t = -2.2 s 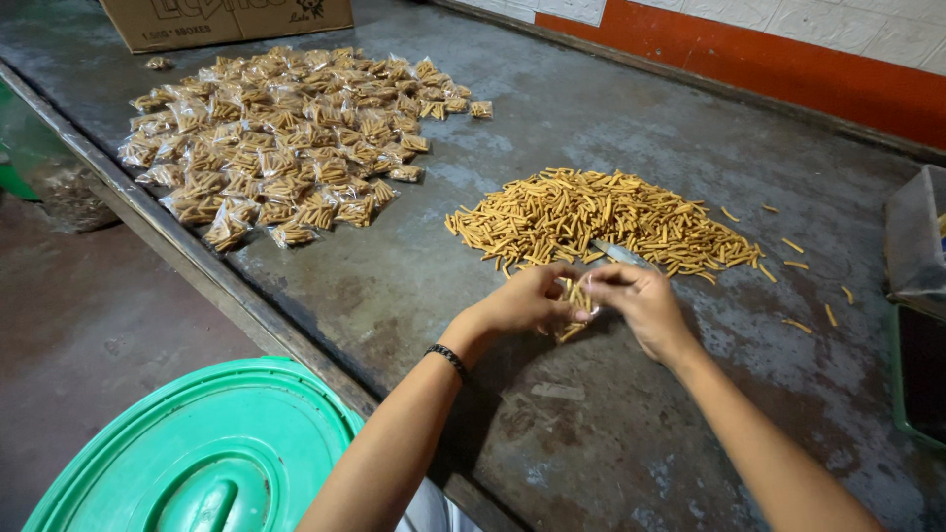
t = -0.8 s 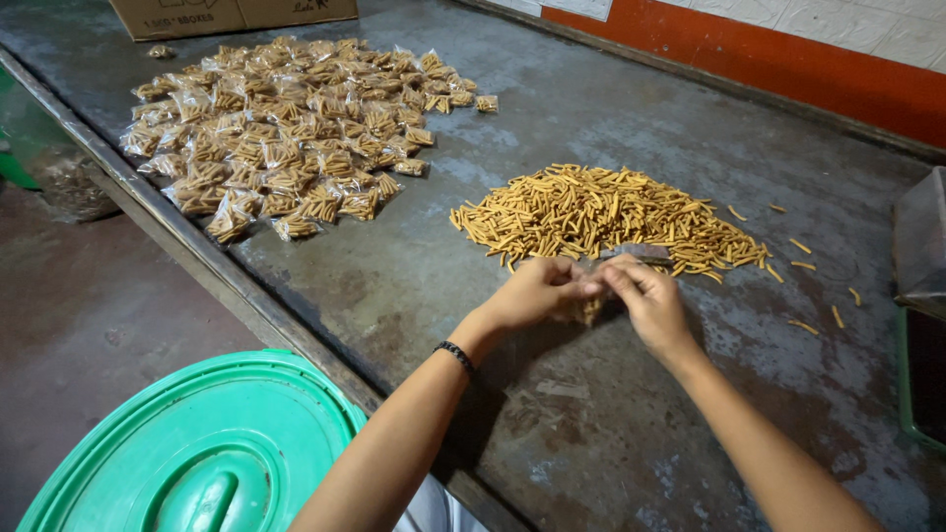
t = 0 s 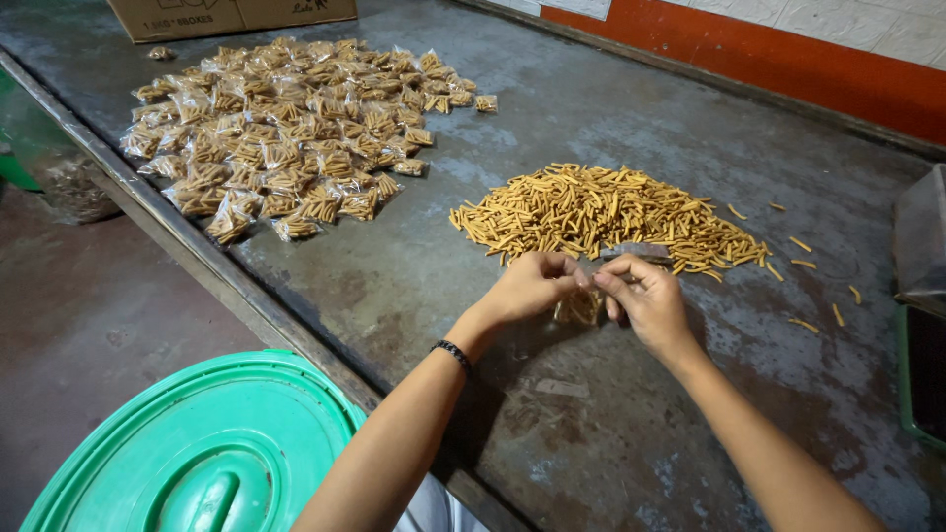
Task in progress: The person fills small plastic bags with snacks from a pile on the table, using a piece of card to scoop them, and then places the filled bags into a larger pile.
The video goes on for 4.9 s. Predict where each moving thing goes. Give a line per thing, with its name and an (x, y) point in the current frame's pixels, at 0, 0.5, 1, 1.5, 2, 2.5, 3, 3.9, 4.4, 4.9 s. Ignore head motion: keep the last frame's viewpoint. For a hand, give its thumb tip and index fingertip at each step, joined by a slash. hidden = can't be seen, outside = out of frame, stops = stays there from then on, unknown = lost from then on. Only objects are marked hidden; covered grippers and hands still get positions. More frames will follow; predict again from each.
small clear plastic snack bag: (582, 299) (587, 290) (580, 300) (587, 292) (591, 261) (598, 269) hidden hidden hidden hidden
small clear plastic snack bag: (559, 389) (559, 389) (559, 389) (559, 389) (559, 389) (559, 389) (559, 389) (559, 389) (559, 389) (544, 249)
left hand: (584, 285)/(586, 283) (589, 301)/(591, 287) (586, 313)/(584, 255) (588, 270)/(582, 268) (587, 264)/(574, 269) (596, 274)/(610, 265) (341, 114)/(356, 122) (457, 184)/(464, 189) (536, 316)/(538, 304) (538, 230)/(536, 225)
right hand: (602, 274)/(598, 281) (611, 264)/(602, 265) (579, 292)/(582, 289) (595, 275)/(594, 276) (601, 260)/(610, 273) (617, 264)/(634, 283) (626, 263)/(618, 275) (646, 259)/(645, 270) (642, 261)/(640, 256) (672, 299)/(663, 296)

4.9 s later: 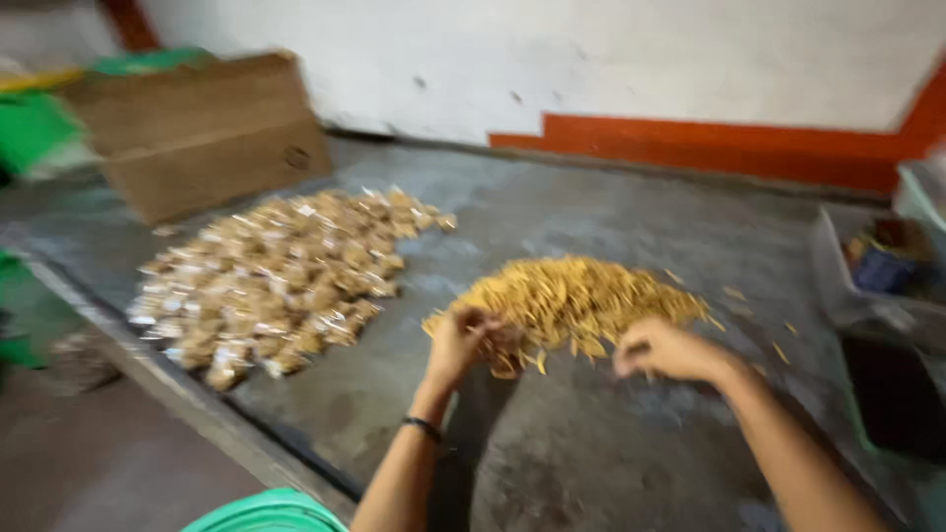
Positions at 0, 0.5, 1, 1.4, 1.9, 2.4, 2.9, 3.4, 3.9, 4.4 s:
small clear plastic snack bag: (500, 343) (511, 343) (519, 345) (523, 333) (522, 342) (541, 366) (527, 363) (523, 362) (532, 362) (534, 368)
grey piece of card: (582, 325) (585, 325) (563, 324) hidden hidden hidden hidden (541, 314) (570, 311) (587, 312)
left hand: (496, 325)/(495, 321) (512, 329)/(510, 332) (526, 333)/(526, 337) (522, 340)/(517, 326) (534, 351)/(531, 336) (559, 377)/(557, 357) (542, 341)/(551, 345) (539, 342)/(547, 345) (553, 364)/(552, 352) (552, 375)/(546, 348)
right hand: (624, 367)/(616, 365) (597, 319)/(594, 317) (562, 331)/(556, 329) (584, 309)/(581, 306) (551, 338)/(546, 327) (555, 361)/(554, 310) (550, 348)/(548, 322) (551, 347)/(534, 338) (584, 308)/(584, 296) (567, 314)/(561, 314)

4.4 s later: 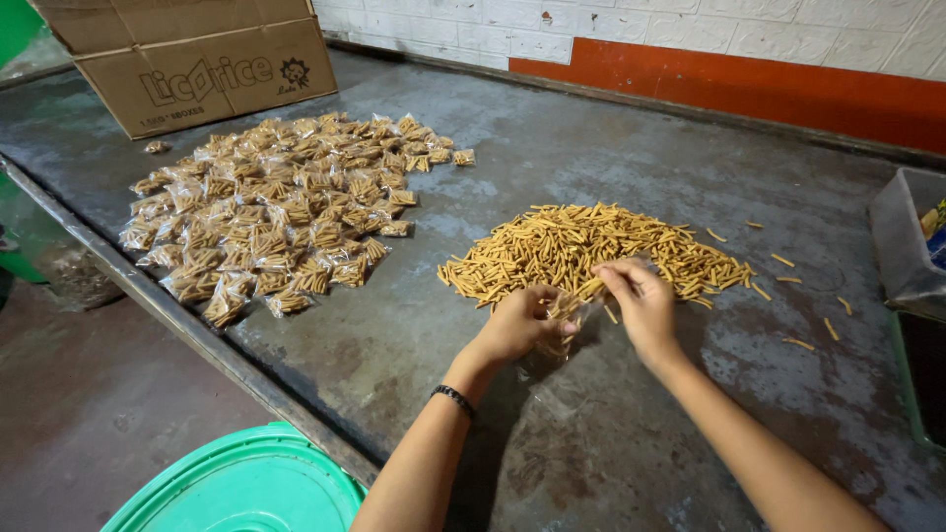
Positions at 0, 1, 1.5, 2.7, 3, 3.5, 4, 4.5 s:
small clear plastic snack bag: (560, 325) (565, 314) (568, 304) (563, 315) (565, 316) (567, 314) (553, 304) (567, 309)
smartphone in a green case: (925, 380) (925, 380) (925, 380) outside outside outside (930, 385) (930, 385)
left hand: (578, 333)/(571, 303) (568, 332)/(560, 293) (571, 328)/(564, 320) (576, 321)/(557, 327) (577, 322)/(561, 327) (576, 323)/(562, 327) (573, 327)/(569, 312) (559, 316)/(561, 310)
right hand: (602, 269)/(595, 269) (580, 285)/(578, 276) (596, 275)/(597, 263) (877, 348)/outside (909, 322)/outside (928, 311)/outside (734, 264)/(735, 269) (586, 286)/(581, 274)

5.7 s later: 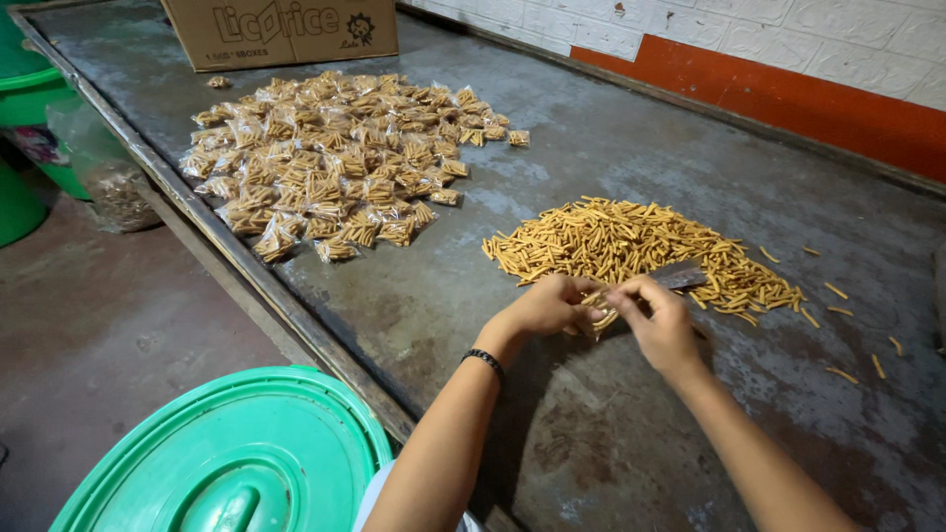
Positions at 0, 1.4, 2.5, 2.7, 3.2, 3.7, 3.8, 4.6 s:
small clear plastic snack bag: (597, 312) (604, 307) (604, 290) (605, 289) (592, 295) stops
left hand: (603, 317)/(611, 297) (608, 313)/(602, 313) (594, 305)/(603, 290) (598, 307)/(604, 274) (593, 307)/(596, 274) stops
right hand: (608, 295)/(612, 299) (610, 294)/(612, 301) (646, 273)/(637, 271) (637, 276)/(632, 270) (604, 292)/(606, 292) (608, 290)/(607, 291) (602, 293)/(602, 288) (618, 280)/(615, 283)

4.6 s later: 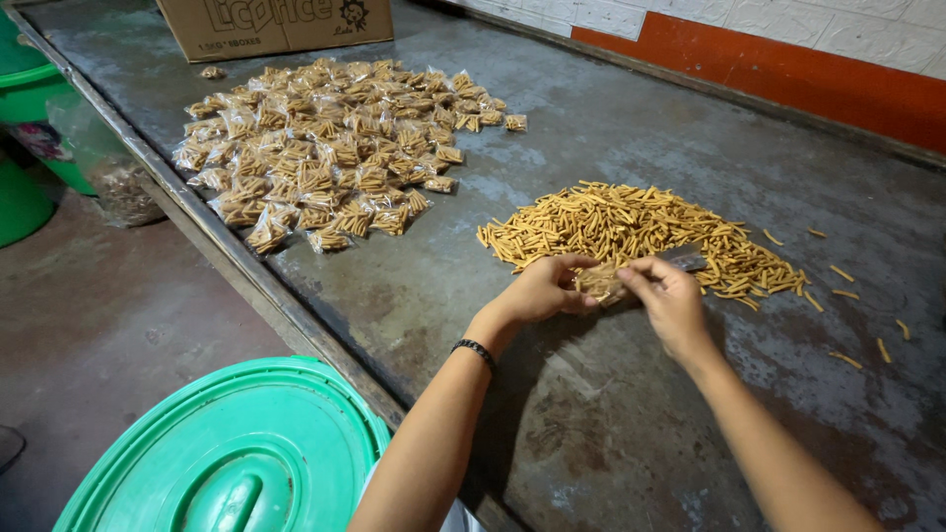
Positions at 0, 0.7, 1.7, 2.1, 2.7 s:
left hand: (595, 304)/(598, 267) (613, 309)/(611, 296) (611, 289)/(614, 289) (595, 265)/(592, 256) (620, 273)/(618, 259)
right hand: (620, 268)/(617, 270) (621, 267)/(612, 260) (622, 265)/(610, 276) (609, 274)/(616, 272) (629, 265)/(636, 280)

